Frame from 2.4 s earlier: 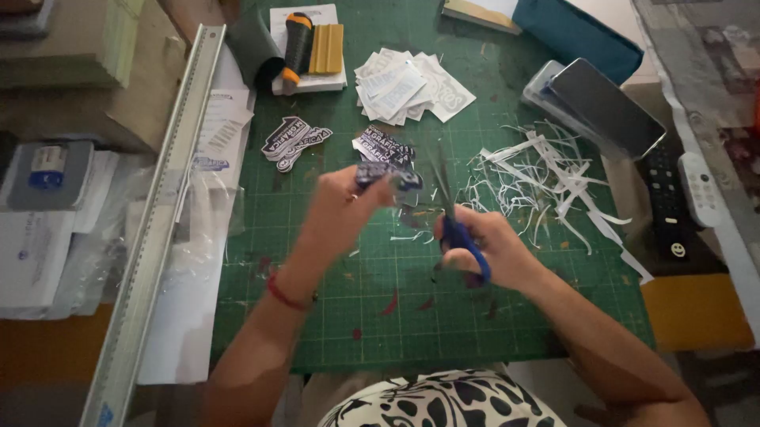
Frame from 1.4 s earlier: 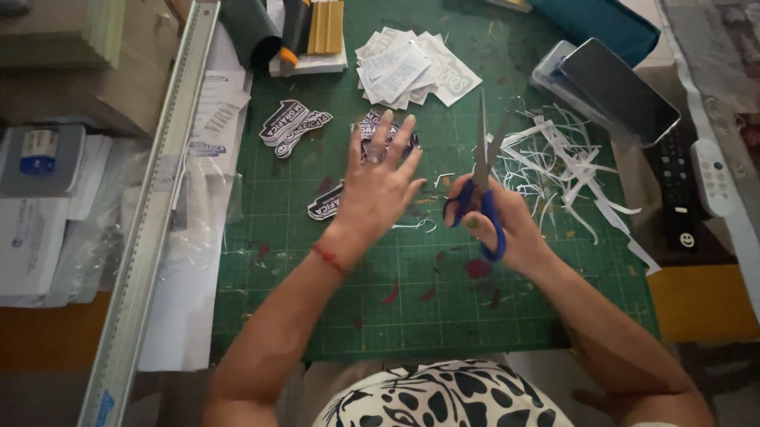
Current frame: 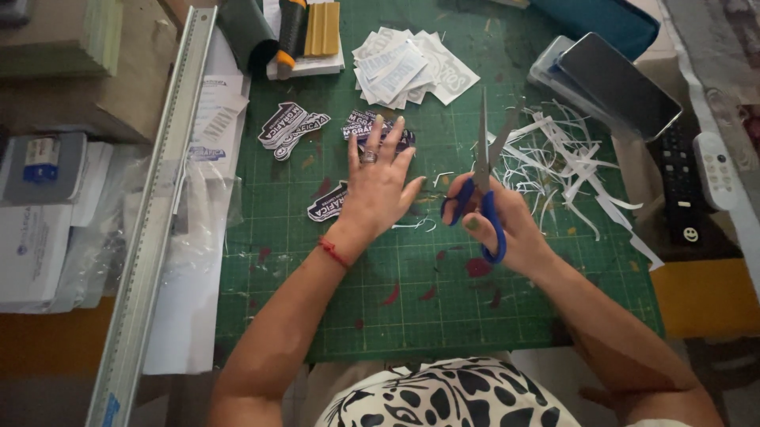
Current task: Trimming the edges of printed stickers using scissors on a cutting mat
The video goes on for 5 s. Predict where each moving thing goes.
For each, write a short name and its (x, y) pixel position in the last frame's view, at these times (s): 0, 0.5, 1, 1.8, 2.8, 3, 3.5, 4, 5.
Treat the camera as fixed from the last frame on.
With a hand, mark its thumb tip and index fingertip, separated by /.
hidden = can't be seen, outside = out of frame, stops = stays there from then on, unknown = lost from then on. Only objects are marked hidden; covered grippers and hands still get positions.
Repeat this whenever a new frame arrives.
blue-handled scissors: (482, 185) (482, 185) (490, 184) (433, 210) (487, 175) (484, 177) (480, 178) (471, 185) (476, 179)
trimmed purple logo sticker: (380, 135) (378, 136) (363, 127) stops
purple logo sticker with white border: (329, 203) (329, 203) (329, 203) (329, 203) (329, 203) (344, 196) (343, 190) (352, 186) (411, 216)
left hand: (424, 181)/(412, 153) (426, 185)/(411, 151) (425, 181)/(414, 158) (350, 182)/(332, 173) (342, 169)/(338, 172) (356, 200)/(345, 181) (346, 185)/(347, 185) (365, 187)/(368, 183) (414, 213)/(416, 219)
right hand: (457, 219)/(447, 196) (459, 217)/(447, 195) (463, 212)/(452, 188) (439, 233)/(393, 204) (474, 207)/(450, 157) (468, 208)/(445, 160) (461, 209)/(441, 165) (446, 217)/(430, 178) (439, 214)/(448, 180)

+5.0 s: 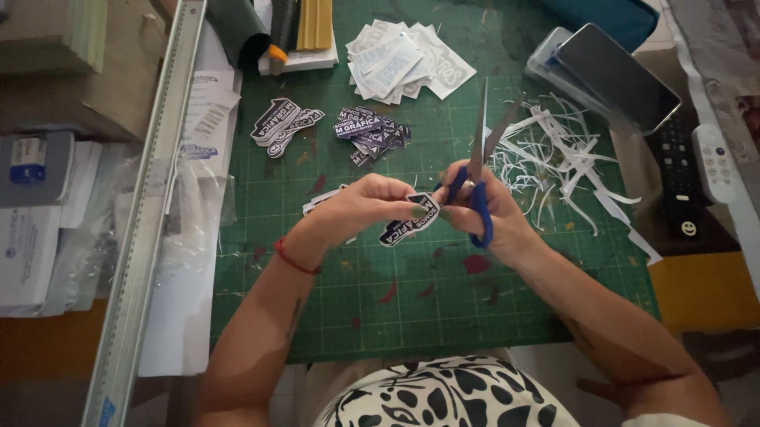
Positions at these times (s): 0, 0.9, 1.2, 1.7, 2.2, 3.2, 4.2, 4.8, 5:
blue-handled scissors: (475, 176) (474, 179) (474, 177) (461, 184) (430, 207) (437, 210) (446, 207) stops
purple logo sticker with white border: (410, 218) (402, 185) (387, 184) (372, 160) (408, 173) (417, 180) (426, 191) stops
purple logo sticker with white border: hidden (411, 208) (382, 204) (323, 213) stops
left hand: (413, 210)/(415, 217) (402, 193)/(417, 182) (385, 188)/(393, 182) (366, 159)/(374, 161) (401, 168)/(396, 185) (414, 176)/(417, 190) (423, 186)/(426, 207) stops
right hand: (437, 211)/(446, 177) (436, 200)/(450, 171) (436, 196)/(447, 166) (423, 210)/(433, 181) (413, 244)/(421, 232) (418, 242)/(431, 233) (416, 241)/(422, 226) (423, 243)/(426, 226) (423, 241)/(428, 226)

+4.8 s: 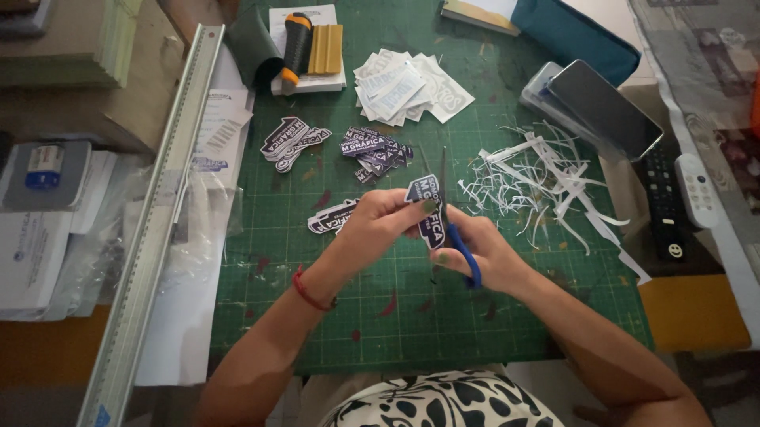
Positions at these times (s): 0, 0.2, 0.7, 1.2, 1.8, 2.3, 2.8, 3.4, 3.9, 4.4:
purple logo sticker with white border: (427, 210) (429, 211) (429, 213) (429, 215) (432, 217) (423, 210) (417, 185) (423, 198) (417, 185) (412, 190)
left hand: (426, 208)/(431, 223) (427, 209)/(430, 225) (427, 209)/(432, 225) (429, 212)/(430, 229) (432, 214)/(431, 234) (418, 207)/(426, 220) (410, 188)/(416, 200) (421, 196)/(420, 212) (411, 191)/(413, 205) (406, 196)/(402, 211)

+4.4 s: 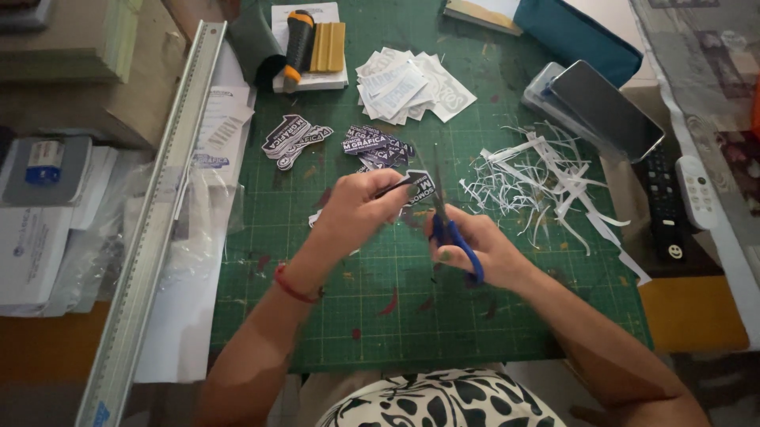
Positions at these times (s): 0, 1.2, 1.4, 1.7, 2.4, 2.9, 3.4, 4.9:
purple logo sticker with white border: (413, 189) (411, 197) (412, 197) (413, 198) (409, 203) (418, 181) (404, 182) (399, 195)
left hand: (407, 194)/(403, 209) (410, 205)/(406, 217) (409, 204)/(407, 217) (411, 205)/(409, 216) (408, 213)/(404, 222) (419, 197)/(428, 178) (413, 196)/(419, 174) (410, 213)/(404, 224)

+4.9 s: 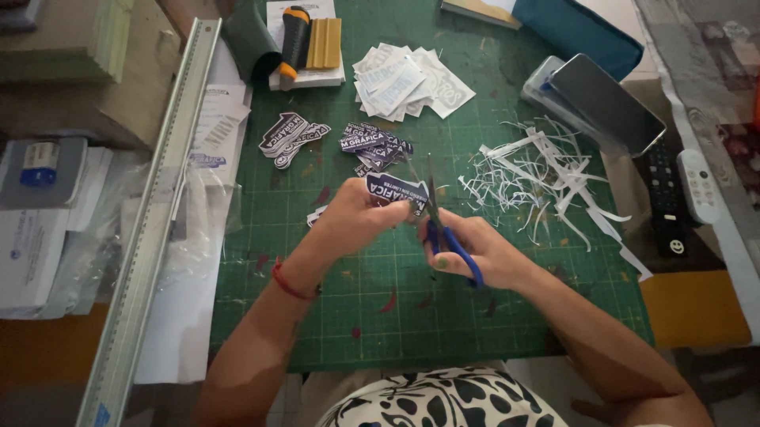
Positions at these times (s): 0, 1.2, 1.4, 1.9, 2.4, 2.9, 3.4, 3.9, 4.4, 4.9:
purple logo sticker with white border: (397, 192) (401, 198) (402, 197) (412, 166) (413, 163) (424, 172) (422, 168) (431, 171) (435, 174) (435, 175)
left hand: (408, 210)/(402, 221) (411, 223)/(403, 233) (415, 221)/(411, 231) (408, 186)/(407, 202) (408, 181)/(402, 209) (417, 191)/(413, 205) (410, 186)/(408, 204) (409, 196)/(414, 199) (414, 192)/(411, 204) (416, 189)/(418, 200)

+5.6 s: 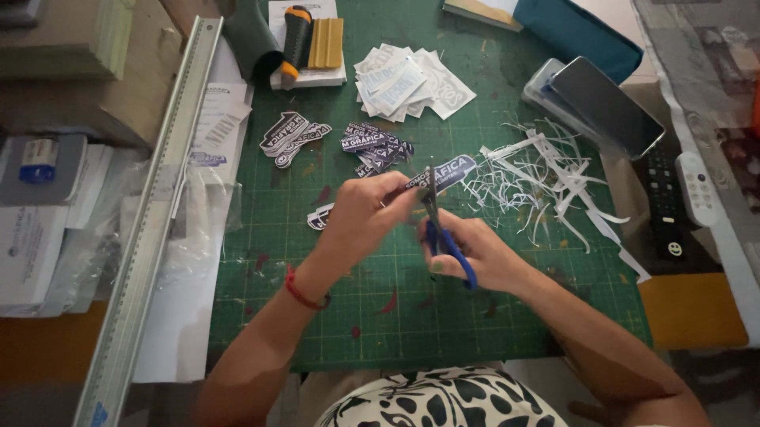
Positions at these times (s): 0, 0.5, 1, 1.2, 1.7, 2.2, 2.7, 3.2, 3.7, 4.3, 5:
blue-handled scissors: (433, 219) (443, 217) (442, 219) (445, 218) (446, 217) (447, 217) (449, 219) (455, 216) (445, 215) (447, 215) (453, 219)
purple logo sticker with white border: (437, 177) (428, 174) (427, 178) (430, 179) (430, 182) (431, 184) (433, 187) (440, 194) (429, 178) (431, 178) (439, 184)
left hand: (418, 194)/(415, 204) (428, 203)/(429, 225) (431, 207)/(431, 229) (436, 210)/(436, 232) (434, 211)/(437, 231) (432, 214)/(432, 235) (430, 216)/(430, 237) (437, 220)/(434, 241) (428, 207)/(432, 226) (436, 208)/(431, 231) (437, 213)/(442, 233)
right hand: (421, 267)/(423, 250) (430, 263)/(421, 243) (434, 262)/(414, 239) (428, 262)/(419, 241) (426, 263)/(423, 240) (429, 260)/(424, 241) (431, 257)/(427, 240) (431, 251)/(436, 236) (424, 257)/(427, 235) (426, 252)/(431, 233) (425, 245)/(431, 237)

